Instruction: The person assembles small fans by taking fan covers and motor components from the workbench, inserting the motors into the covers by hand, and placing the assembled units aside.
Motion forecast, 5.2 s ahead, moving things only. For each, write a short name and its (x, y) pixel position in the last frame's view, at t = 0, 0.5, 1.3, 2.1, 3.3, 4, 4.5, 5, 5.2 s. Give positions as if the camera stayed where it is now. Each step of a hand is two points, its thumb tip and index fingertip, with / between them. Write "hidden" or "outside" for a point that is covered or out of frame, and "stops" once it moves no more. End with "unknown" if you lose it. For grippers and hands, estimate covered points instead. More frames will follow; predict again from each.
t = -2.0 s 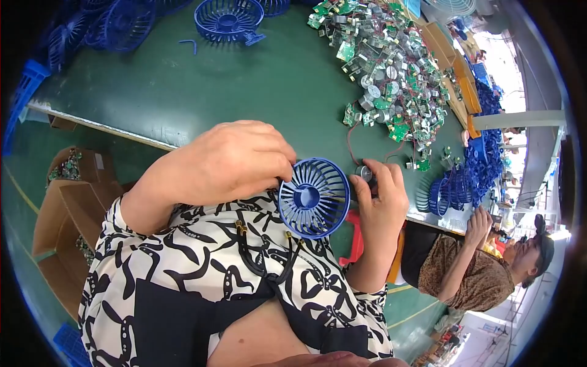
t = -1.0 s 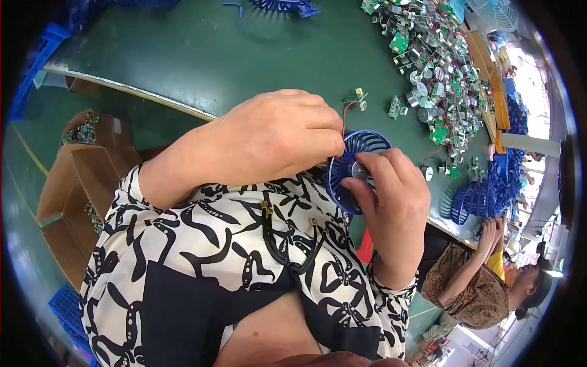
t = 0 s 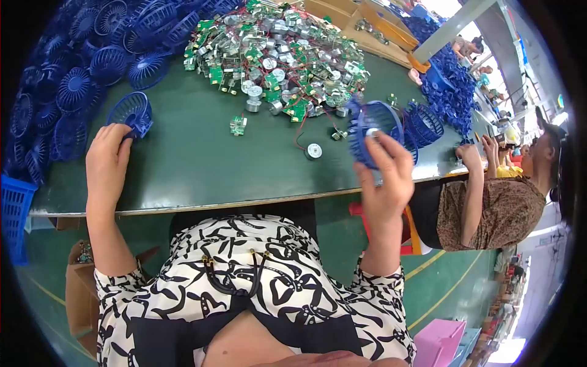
blue fan cover: (377, 134) (402, 145) stops
blue fan cover: (129, 114) (179, 139) (183, 155) (192, 179) (210, 197) (203, 192) (208, 193) (214, 189) (224, 190)
motor with wired circuit board: (314, 150) (314, 150) (323, 138) (334, 93) (320, 153) (226, 187) (218, 190) stops
left hand: (125, 143)/(124, 132) (160, 171)/(166, 165) (166, 185)/(171, 171) (170, 190)/(175, 180) (177, 202)/(182, 193) (183, 203)/(183, 190) (182, 204)/(181, 191) (185, 207)/(184, 191) (119, 158)/(112, 140)
right hand: (355, 164)/(367, 138) (405, 165)/(412, 148) (319, 140)/(322, 133) (345, 76)/(344, 75) (314, 160)/(324, 149) (237, 200)/(219, 176) (228, 204)/(214, 182) (229, 226)/(215, 196) (233, 218)/(215, 199)

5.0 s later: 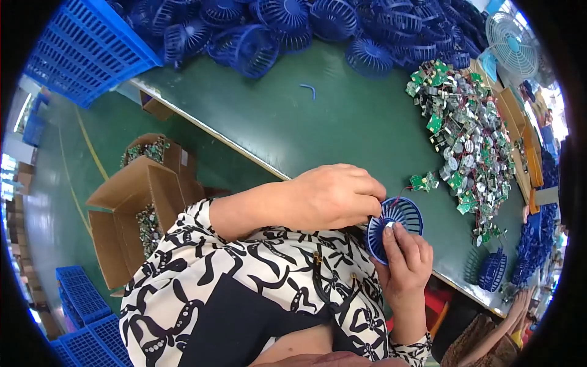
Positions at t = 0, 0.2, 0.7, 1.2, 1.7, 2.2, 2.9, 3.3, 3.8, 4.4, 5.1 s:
blue fan cover: (395, 228) (395, 229) (489, 256) (504, 271) (511, 276) stops
blue fan cover: (254, 50) (254, 50) (237, 50) (312, 104) (363, 144) (393, 170) (406, 183) (409, 188) (402, 183) (403, 245) (403, 246)
motor with wired circuit board: (391, 227) (392, 229) (490, 259) (505, 271) hidden hidden hidden hidden hidden hidden hidden
motor with wired circuit board: hidden hidden hidden (477, 240) (477, 240) (476, 240) (477, 238) (467, 253) (439, 208) (442, 233) (441, 242)
left hand: (357, 222)/(374, 212) (335, 133)/(350, 115) (213, 42)/(222, 18) (305, 73)/(326, 63) (355, 142)/(373, 122) (371, 198)/(402, 196) (372, 220)/(396, 210) (365, 211)/(392, 208) (358, 185)/(372, 175) (366, 236)/(382, 227) (367, 234)/(382, 226)
right hand: (372, 257)/(386, 231) (379, 253)/(387, 234) (463, 273)/(486, 264) (496, 276)/(507, 270) (481, 253)/(490, 245) (490, 230)/(492, 227) (493, 237)/(494, 236) (498, 272)/(499, 269) (440, 209)/(445, 201) (441, 241)/(450, 231) (424, 246)/(441, 233)

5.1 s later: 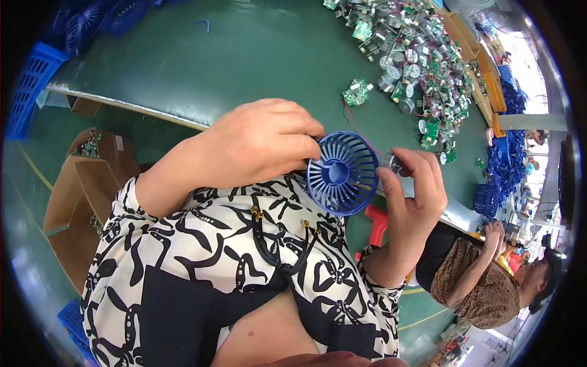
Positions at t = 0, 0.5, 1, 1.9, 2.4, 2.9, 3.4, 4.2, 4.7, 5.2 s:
blue fan cover: (342, 173) (342, 170) (343, 166) (457, 198) stops
blue fan cover: hidden hidden outside outside (285, 61) (297, 81) (329, 147) (323, 161) (324, 160) (310, 155)
motor with wired circuit board: (396, 164) (343, 169) (338, 163) (459, 202) hidden hidden hidden hidden hidden hidden
motor with wired circuit board: hidden hidden hidden hidden (445, 159) (433, 138) (383, 163) (379, 164) (389, 157) (320, 159)
left hand: (294, 166)/(309, 153) (294, 166)/(310, 149) (295, 167)/(309, 152) outside (269, 108)/(310, 85) (249, 112)/(265, 69) (272, 141)/(292, 130) (267, 146)/(284, 139) (270, 150)/(285, 141) (271, 156)/(282, 140)
right hand: (375, 171)/(393, 153) (333, 182)/(341, 158) (320, 202)/(331, 169) (444, 206)/(457, 203) (438, 162)/(451, 147) (442, 146)/(446, 135) (394, 165)/(397, 135) (377, 166)/(385, 157) (375, 163)/(390, 150) (320, 174)/(316, 145)

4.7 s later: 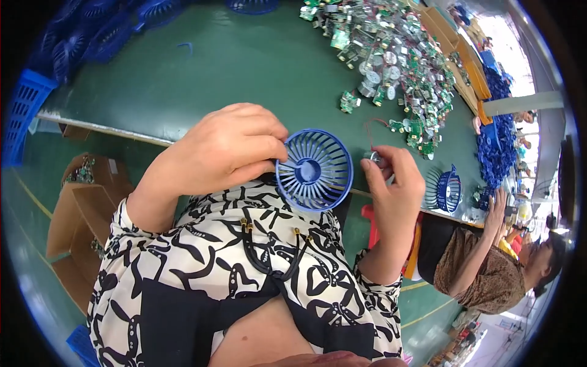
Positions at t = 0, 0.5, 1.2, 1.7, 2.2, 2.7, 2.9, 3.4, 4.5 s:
blue fan cover: (314, 170) (312, 169) (316, 167) (324, 160) (450, 179) (467, 190) stops
blue fan cover: (108, 39) (108, 39) (108, 39) (112, 34) (172, 27) (305, 109) (300, 108) (314, 157) (316, 164)
motor with wired circuit board: (376, 159) (310, 169) (308, 163) (318, 161) (455, 179) (470, 189) hidden hidden hidden
motor with wired circuit board: hidden hidden hidden hidden hidden hidden hidden (430, 152) (399, 180)
left hand: (263, 164)/(275, 155) (264, 170)/(273, 154) (263, 170)/(275, 154) (116, 48)/(112, 32) (175, 59)/(177, 46) (289, 140)/(313, 112) (285, 145)/(287, 95) (266, 157)/(286, 143) (267, 161)/(280, 150)
right hand: (363, 166)/(377, 152) (311, 183)/(305, 156) (297, 212)/(305, 170) (308, 199)/(313, 170) (426, 194)/(454, 182) (463, 192)/(472, 187) (437, 159)/(445, 151) (445, 153)/(445, 150) (391, 178)/(403, 170)

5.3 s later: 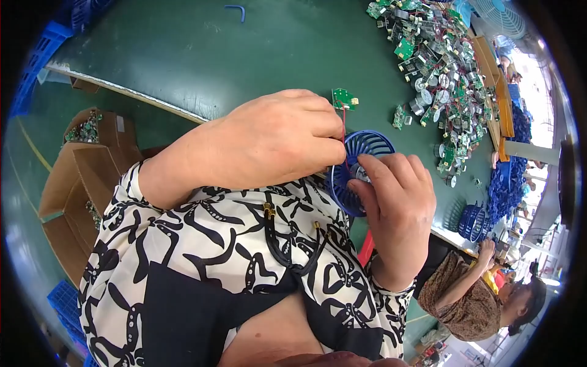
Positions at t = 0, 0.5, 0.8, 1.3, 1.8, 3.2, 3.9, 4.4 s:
blue fan cover: (363, 172) (365, 174) (366, 177) (388, 185) (466, 222) (466, 217) stops
blue fan cover: outside outside outside outside outside (381, 183) (378, 182) (376, 182)
motor with wired circuit board: (360, 171) (362, 170) (360, 166) (371, 172) (460, 219) hidden hidden hidden
motor with wired circuit board: (451, 181) (451, 181) (451, 181) (451, 181) (451, 181) (422, 182) (371, 172) (369, 171)
left hand: (313, 168)/(330, 155) (318, 166)/(332, 156) (321, 171)/(336, 157) outside outside (319, 162)/(342, 156) (325, 167)/(341, 160) (328, 169)/(342, 159)
right hand: (353, 187)/(364, 162) (345, 188)/(368, 161) (333, 206)/(354, 171) (346, 205)/(369, 181) (443, 221)/(459, 217) (415, 194)/(431, 179) (363, 186)/(377, 166) (360, 191)/(380, 161)

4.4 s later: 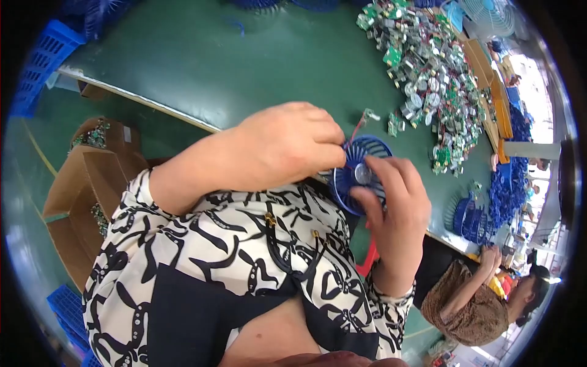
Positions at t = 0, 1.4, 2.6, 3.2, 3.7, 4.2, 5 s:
blue fan cover: (362, 174) (480, 227) (513, 233) stops
blue fan cover: hidden outside (322, 94) (360, 124) (367, 126) (361, 171) (352, 192)
blue fan cover: hidden outside (249, 5) stops
motor with wired circuit board: (362, 172) (470, 216) hidden hidden hidden hidden hidden
motor with wired circuit board: hidden hidden hidden (446, 145) (458, 167) (438, 174) (405, 176)
left hand: (321, 169)/(333, 159) outside (295, 108)/(330, 68) (317, 129)/(323, 106) (310, 139)/(339, 113) (306, 160)/(325, 152) (306, 177)/(319, 169)
right hand: (353, 190)/(371, 160) (464, 225)/(472, 219) (463, 162)/(464, 155) (492, 182)/(495, 175) (483, 206)/(488, 201) (470, 207)/(474, 207) (396, 179)/(407, 170)

